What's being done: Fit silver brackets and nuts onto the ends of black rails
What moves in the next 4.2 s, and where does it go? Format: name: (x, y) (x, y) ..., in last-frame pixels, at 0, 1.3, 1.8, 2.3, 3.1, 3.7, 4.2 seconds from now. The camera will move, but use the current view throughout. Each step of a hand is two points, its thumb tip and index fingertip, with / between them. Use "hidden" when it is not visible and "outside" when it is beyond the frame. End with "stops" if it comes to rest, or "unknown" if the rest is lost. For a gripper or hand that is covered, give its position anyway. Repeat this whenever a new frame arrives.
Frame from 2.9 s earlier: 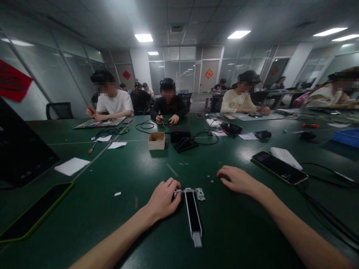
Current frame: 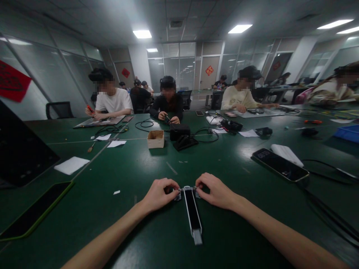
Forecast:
right hand: (198, 190)/(197, 189) (204, 188)/(200, 187) (198, 191)/(197, 190) (198, 190)/(195, 190) (199, 183)/(198, 189) (201, 179)/(198, 185) (211, 175)/(205, 172)

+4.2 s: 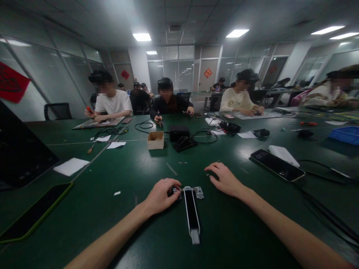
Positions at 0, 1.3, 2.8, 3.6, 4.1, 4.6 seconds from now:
right hand: (210, 175)/(205, 172) (201, 184)/(197, 183) (198, 189)/(196, 191) stops

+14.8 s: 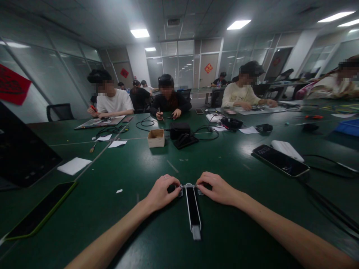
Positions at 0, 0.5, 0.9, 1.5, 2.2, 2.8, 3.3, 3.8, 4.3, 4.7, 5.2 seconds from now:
black rail with silver brackets: (192, 207) (193, 207) (193, 207) (193, 207) (193, 207) (193, 207) (193, 207) (192, 207) (193, 207) (193, 207) (205, 192)
left hand: (179, 189)/(180, 188) (179, 190)/(180, 188) (178, 190)/(180, 186) (179, 187)/(180, 189) (179, 189)/(180, 189) (179, 189)/(180, 188) (178, 189)/(180, 186) (176, 187)/(179, 188) (175, 186)/(179, 188) stops

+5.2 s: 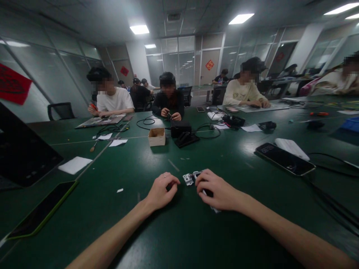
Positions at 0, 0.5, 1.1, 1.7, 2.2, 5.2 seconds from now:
black rail with silver brackets: (207, 192) (251, 156) (248, 149) (247, 149) (245, 149) (242, 150)
right hand: (201, 195)/(199, 195) (245, 154)/(240, 149) (240, 145)/(236, 140) (239, 146)/(234, 140) (236, 145)/(231, 140) (234, 147)/(241, 150)

